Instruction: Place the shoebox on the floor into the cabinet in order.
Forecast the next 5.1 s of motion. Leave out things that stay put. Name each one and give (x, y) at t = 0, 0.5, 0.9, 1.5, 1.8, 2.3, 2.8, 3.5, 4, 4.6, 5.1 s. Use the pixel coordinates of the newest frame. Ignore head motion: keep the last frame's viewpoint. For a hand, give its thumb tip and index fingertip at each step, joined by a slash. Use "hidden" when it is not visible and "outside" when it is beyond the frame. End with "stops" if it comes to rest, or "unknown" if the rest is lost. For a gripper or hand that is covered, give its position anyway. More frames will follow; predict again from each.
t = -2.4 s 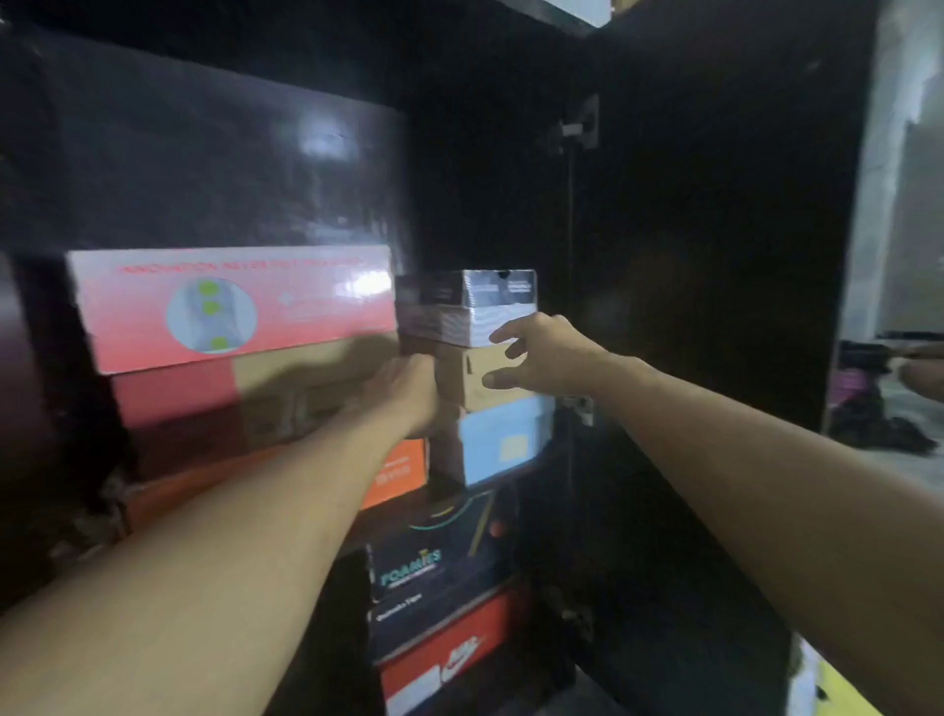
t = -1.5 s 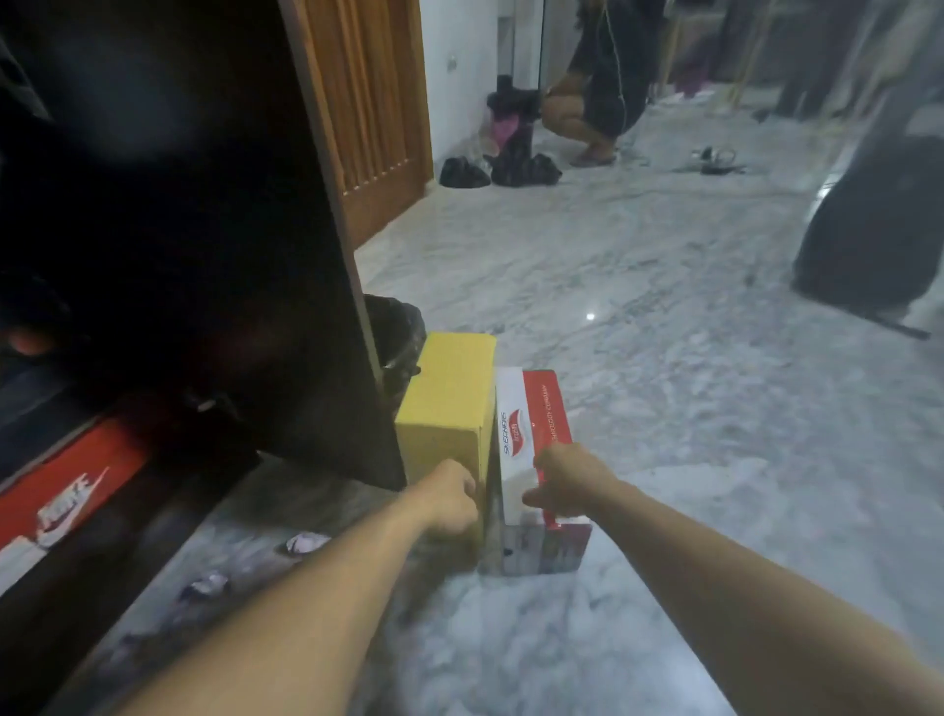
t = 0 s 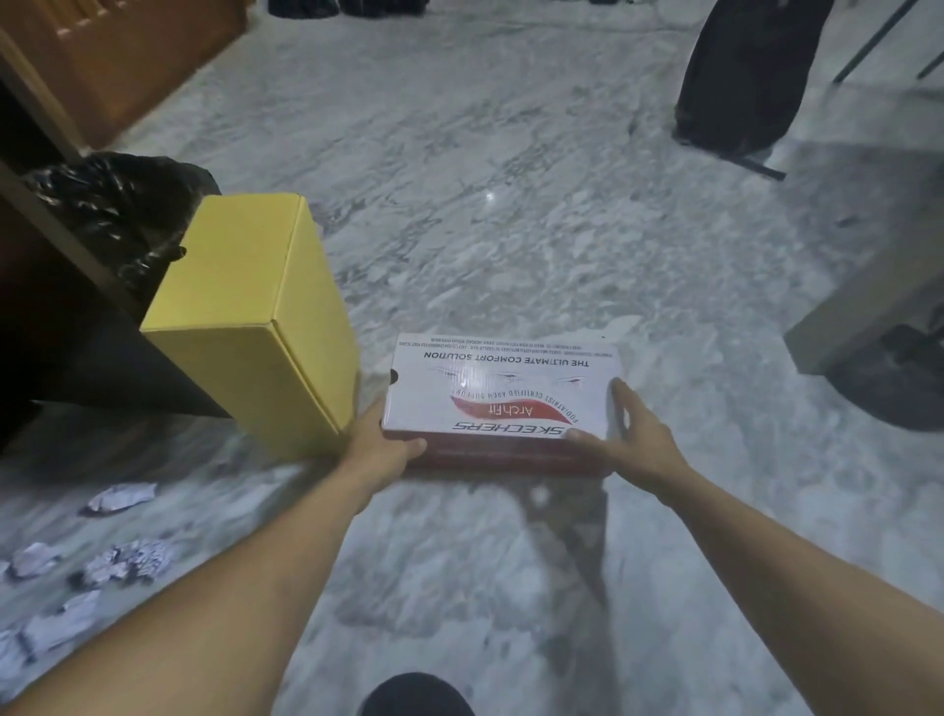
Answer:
red and white Skechers shoebox: (504, 402) (569, 355) hidden hidden hidden hidden hidden hidden hidden hidden hidden
left hand: (421, 446)/(408, 399) (433, 305)/(412, 276) (208, 93)/(147, 85) unknown
right hand: (567, 430)/(607, 380) (669, 333)/(682, 307) (885, 145)/(831, 123) unknown

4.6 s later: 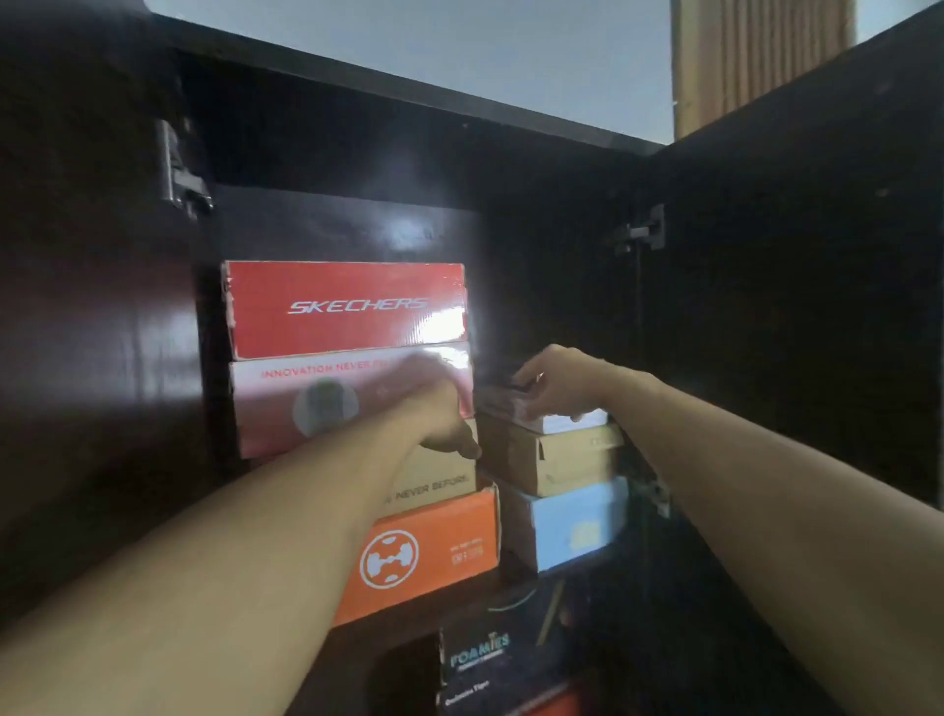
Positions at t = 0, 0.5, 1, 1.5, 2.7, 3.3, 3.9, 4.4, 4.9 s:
yellow shoebox: outside outside outside outside outside outside outside outside (654, 416)
left hand: (477, 453)/(451, 424) outside/(741, 684) outside outside outside outside outside (612, 566)/(544, 495) (524, 344)/(468, 309)
right hand: (523, 413)/(524, 390) outside/(873, 645) outside outside outside outside outside (885, 644)/(906, 580) (738, 364)/(761, 339)

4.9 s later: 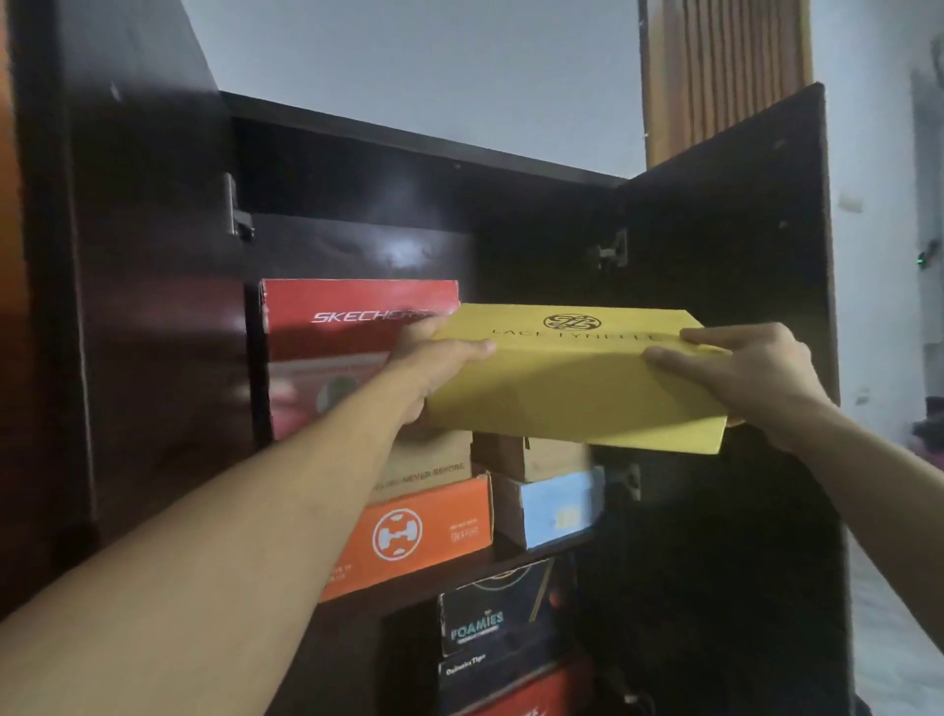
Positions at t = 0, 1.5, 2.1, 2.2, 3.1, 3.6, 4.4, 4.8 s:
yellow shoebox: (572, 375) (364, 245) (360, 245) (360, 246) (373, 258) stops
dark wooden cabinet door: (737, 472) (737, 472) (737, 472) (737, 472) (737, 472) (736, 532) (738, 532) (709, 553)
left hand: (498, 339)/(457, 314) (359, 309)/(326, 240) (359, 329)/(321, 248) (357, 330)/(321, 248) (622, 531)/(586, 500) outside/(687, 685) (840, 679)/(748, 604) (768, 656)/(701, 599)
right hand: (643, 348)/(673, 334) (446, 287)/(433, 255) (446, 318)/(433, 271) (447, 319)/(436, 283) (688, 509)/(694, 498) (835, 690)/(863, 694) (829, 501)/(822, 515) (746, 520)/(745, 538)

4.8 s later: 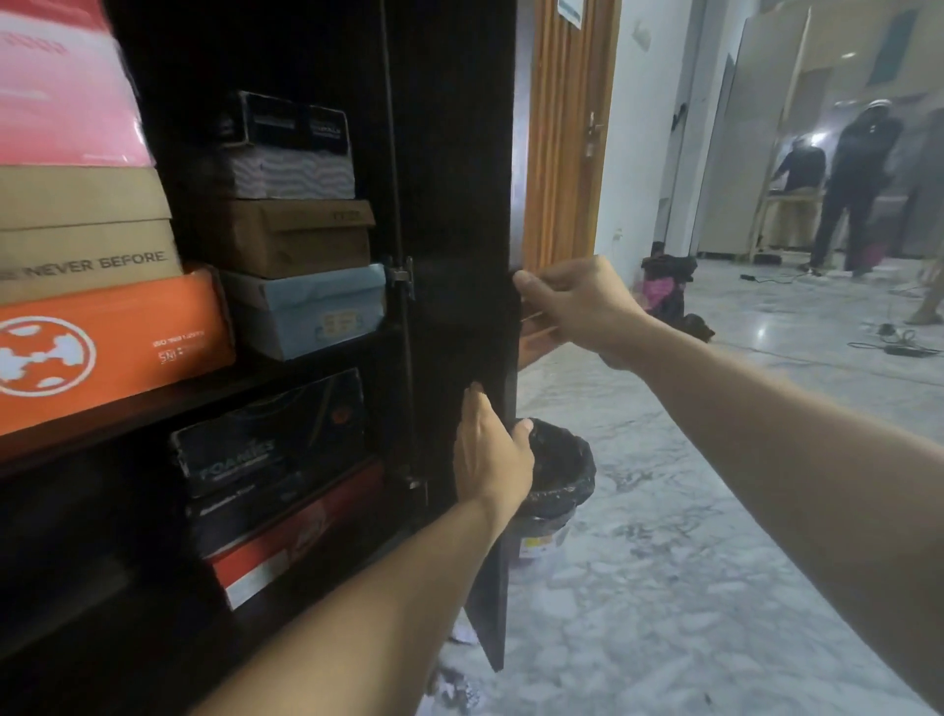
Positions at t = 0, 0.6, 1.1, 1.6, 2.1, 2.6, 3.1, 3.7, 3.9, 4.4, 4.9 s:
dark wooden cabinet door: (460, 281) (367, 302) (250, 217) (185, 190) (174, 211) (128, 198) hidden hidden hidden hidden hidden
left hand: (523, 414)/(469, 377) (428, 439)/(411, 437) (331, 459)/(266, 370) (302, 435)/(231, 351) (242, 415)/(214, 334) (245, 431)/(210, 331) (233, 435)/(182, 334) unknown
right hand: (516, 276)/(513, 299) (406, 286)/(400, 253) (284, 274)/(285, 147) (235, 258)/(221, 146) (223, 256)/(203, 152) (229, 269)/(198, 159) (112, 215)/(128, 85) unknown

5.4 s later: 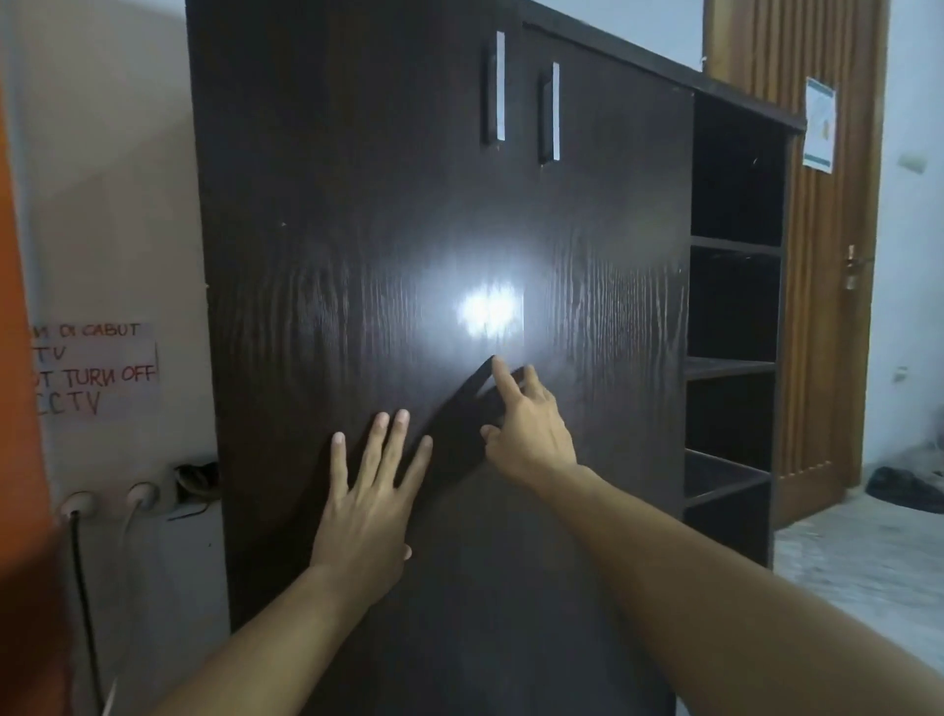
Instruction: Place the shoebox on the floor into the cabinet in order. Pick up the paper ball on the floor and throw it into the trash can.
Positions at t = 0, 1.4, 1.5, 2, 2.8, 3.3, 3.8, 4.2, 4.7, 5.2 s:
dark wooden cabinet door: (369, 362) outside stops
left hand: (395, 578)/(414, 443) outside/(670, 714) outside outside/(795, 693) outside outside outside outside outside outside
right hand: (491, 425)/(499, 350) outside outside outside outside outside outside outside outside outside

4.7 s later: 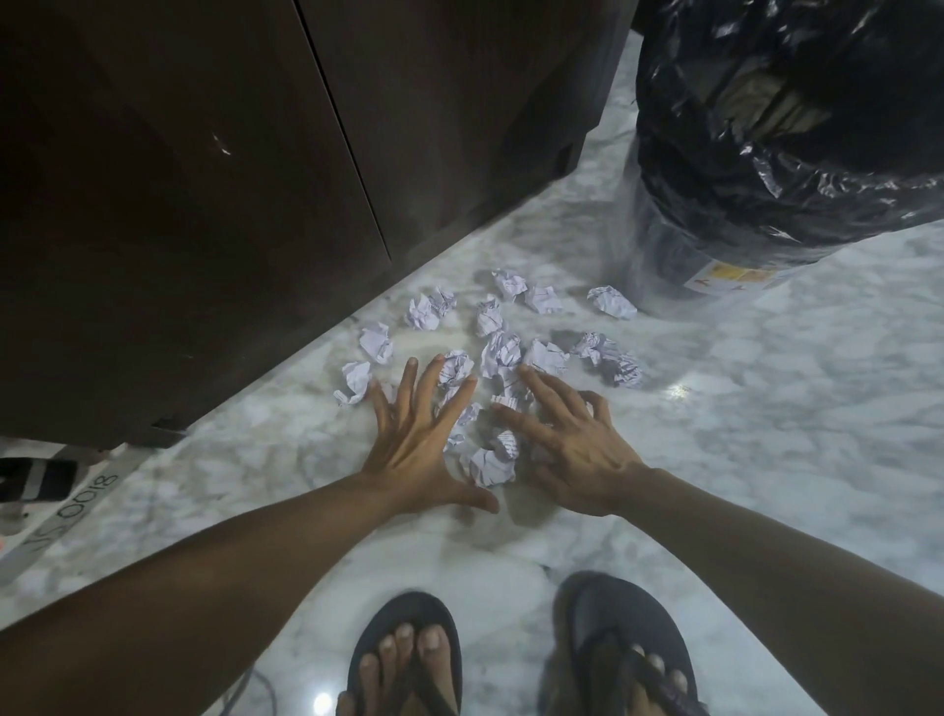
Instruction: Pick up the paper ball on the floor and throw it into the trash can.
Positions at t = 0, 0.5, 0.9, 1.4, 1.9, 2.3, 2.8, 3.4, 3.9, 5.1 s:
bunch of crumpled paper balls: (454, 421) (449, 414) (444, 408) (464, 333) outside (767, 124) hidden hidden hidden hidden
bunch of crumpled paper balls: (524, 413) (530, 399) (535, 409) (573, 336) (934, 6) hidden hidden hidden hidden hidden
bunch of crumpled paper balls: (386, 344) (386, 344) (386, 344) (386, 344) (386, 344) (386, 344) (386, 344) (386, 344) (401, 314) (450, 324)
bunch of crumpled paper balls: (581, 357) (581, 357) (581, 357) (581, 357) (581, 357) (581, 357) (581, 357) (581, 357) (509, 352) (550, 354)
left hand: (500, 505)/(468, 372) (484, 461)/(462, 382) (465, 437)/(450, 415) (477, 367)/(485, 335) outside (859, 36)/(835, 19) (604, 159)/(590, 141) (430, 395)/(336, 348) (455, 368)/(412, 292) (481, 350)/(452, 294)
right hand: (531, 460)/(498, 403) (516, 456)/(508, 394) (514, 443)/(518, 416) (560, 337)/(557, 303) outside outside/(943, 36) (709, 141)/(711, 120) (554, 371)/(585, 312) (483, 371)/(490, 320) (525, 389)/(556, 310)

